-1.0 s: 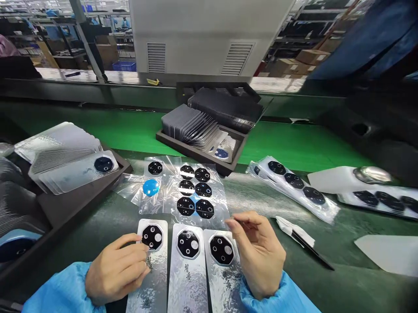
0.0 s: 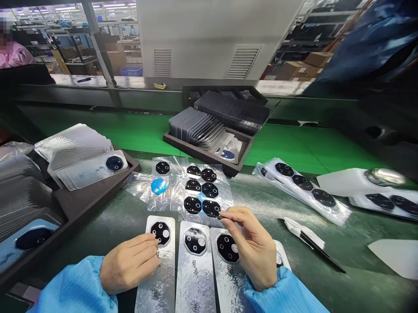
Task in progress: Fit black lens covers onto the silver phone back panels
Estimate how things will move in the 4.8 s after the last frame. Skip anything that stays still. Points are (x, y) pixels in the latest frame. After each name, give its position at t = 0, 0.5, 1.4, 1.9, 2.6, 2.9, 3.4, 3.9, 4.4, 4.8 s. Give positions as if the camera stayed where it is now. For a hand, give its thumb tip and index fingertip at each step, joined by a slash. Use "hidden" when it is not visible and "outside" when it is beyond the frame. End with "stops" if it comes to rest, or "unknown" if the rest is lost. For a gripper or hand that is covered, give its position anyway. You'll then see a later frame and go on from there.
small dark putty piece: (221, 217) (163, 236) hidden hidden hidden hidden (192, 219) (182, 219) (179, 225) (174, 225)
left hand: (156, 259)/(156, 264) (157, 264)/(158, 264) (157, 262)/(156, 265) (158, 261)/(157, 264) (158, 260)/(157, 264) (158, 261)/(157, 265) (155, 255)/(157, 264) (147, 252)/(151, 256) (147, 249)/(152, 255) (150, 252)/(154, 253)
right hand: (225, 219)/(221, 216) (170, 238)/(165, 240) (166, 238)/(159, 243) (164, 237)/(159, 243) (164, 236)/(161, 244) (166, 233)/(161, 239) (189, 219)/(196, 219) (188, 219)/(181, 220) (179, 222)/(181, 226) (177, 226)/(174, 226)

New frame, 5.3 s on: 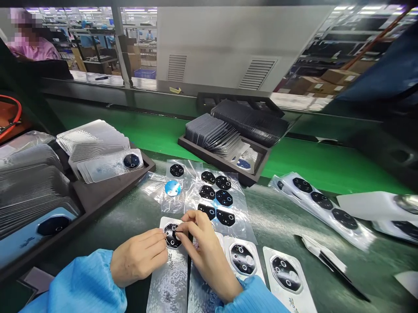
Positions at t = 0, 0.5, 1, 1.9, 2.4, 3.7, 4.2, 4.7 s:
small dark putty piece: (176, 231) hidden hidden hidden hidden (271, 215) (264, 212) hidden
left hand: (167, 253)/(168, 256) (168, 251)/(165, 256) (168, 251)/(165, 257) (168, 250)/(165, 257) (168, 249)/(164, 258) (166, 250)/(167, 261) (162, 239)/(165, 236) (160, 237)/(167, 225)
right hand: (183, 231)/(179, 234) (176, 229)/(169, 233) (175, 229)/(168, 234) (174, 230)/(169, 236) (174, 230)/(169, 238) (283, 230)/(271, 217) (272, 220)/(265, 216) (272, 223)/(258, 205)

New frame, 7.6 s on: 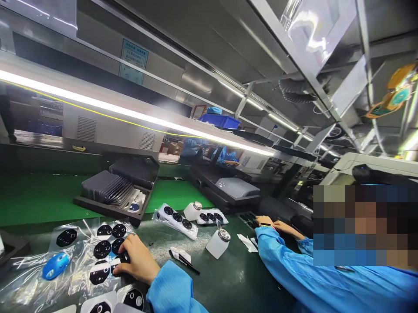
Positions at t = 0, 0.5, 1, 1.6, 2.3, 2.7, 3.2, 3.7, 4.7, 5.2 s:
black lens cover: (123, 262) (123, 262) (123, 262) (121, 269) (144, 250) (146, 250) (146, 252) stops
right hand: (109, 277)/(118, 256) (110, 284)/(120, 256) (114, 281)/(115, 257) (123, 286)/(115, 260) (148, 258)/(142, 243) (149, 259)/(145, 244) (148, 261)/(144, 246) stops

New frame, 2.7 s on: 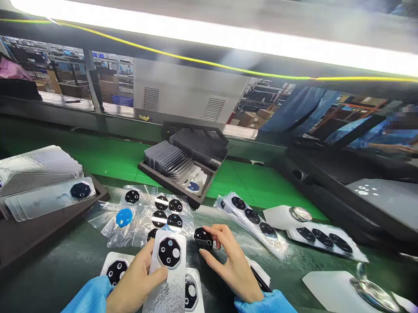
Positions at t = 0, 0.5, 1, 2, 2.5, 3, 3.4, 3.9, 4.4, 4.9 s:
silver phone back panel: (166, 276) (165, 276) (164, 277) (164, 281) (164, 282) (164, 282) (164, 282) (165, 282) (164, 282) (172, 295)
black lens cover: (204, 238) (202, 239) (201, 240) (201, 242) (201, 242) (201, 242) (201, 243) (201, 243) (200, 243) (181, 263)
left hand: (172, 267)/(173, 238) (170, 263)/(173, 239) (169, 262)/(172, 236) (169, 262)/(173, 237) (171, 262)/(171, 236) (170, 261)/(172, 236) (171, 262)/(173, 236) (171, 265)/(173, 239) (171, 264)/(173, 238) (175, 282)/(179, 250)
right hand: (205, 247)/(202, 228) (204, 247)/(200, 230) (204, 249)/(200, 231) (203, 250)/(199, 233) (203, 250)/(199, 233) (202, 250)/(199, 234) (203, 250)/(199, 233) (203, 250)/(199, 233) (202, 251)/(198, 235) (189, 272)/(184, 245)

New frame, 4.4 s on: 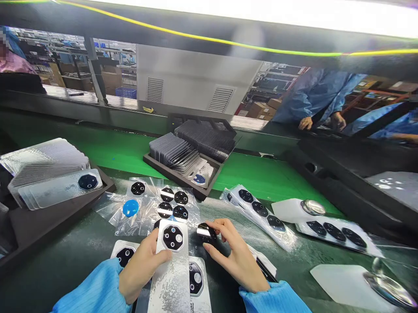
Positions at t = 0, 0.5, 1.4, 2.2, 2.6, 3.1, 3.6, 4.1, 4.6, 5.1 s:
silver phone back panel: (170, 269) (178, 282) (177, 285) (178, 287) (177, 290) (177, 295) (176, 297) (175, 300) (172, 291) (169, 293)
black lens cover: (206, 233) (188, 250) (183, 254) (183, 255) (183, 258) (183, 261) (182, 260) (182, 262) (178, 255) (176, 254)
left hand: (176, 252)/(179, 228) (181, 269)/(184, 240) (181, 272)/(185, 241) (180, 268)/(182, 236) (176, 261)/(176, 238) (184, 255)/(185, 238) (181, 253)/(186, 241) (180, 252)/(187, 241) (174, 245)/(181, 245) (184, 267)/(184, 242)
right hand: (207, 241)/(203, 225) (195, 260)/(190, 235) (185, 267)/(180, 241) (185, 270)/(180, 244) (179, 276)/(181, 247) (175, 277)/(183, 253) (175, 277)/(184, 252) (173, 284)/(183, 252) (187, 257)/(181, 238) (184, 255)/(182, 241)

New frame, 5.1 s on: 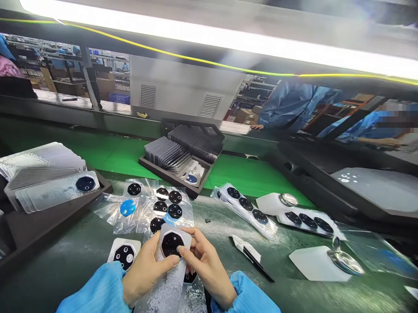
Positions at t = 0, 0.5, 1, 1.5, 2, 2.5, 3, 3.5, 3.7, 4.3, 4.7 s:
silver phone back panel: (167, 276) (183, 278) (186, 296) (97, 229) (49, 193) (55, 194) stops
silver phone back panel: (194, 294) (194, 294) (194, 294) (194, 294) (194, 294) (188, 293) (188, 304) (182, 298) (184, 298) (183, 298) (176, 290)
black lens cover: (172, 245) (186, 268) (188, 284) (136, 237) (102, 207) (79, 186) stops
black lens cover: (174, 210) (174, 210) (174, 210) (174, 210) (174, 210) (174, 210) (174, 210) (175, 210) (176, 210) (175, 211) (198, 226)
left hand: (180, 256)/(179, 235) (179, 272)/(181, 271) (187, 272)/(174, 282) (153, 246)/(155, 248) (87, 180)/(88, 180) (145, 239)/(150, 216) (178, 312)/(179, 243) outside/(176, 253) outside/(178, 254) outside/(176, 256) (178, 290)/(175, 243)

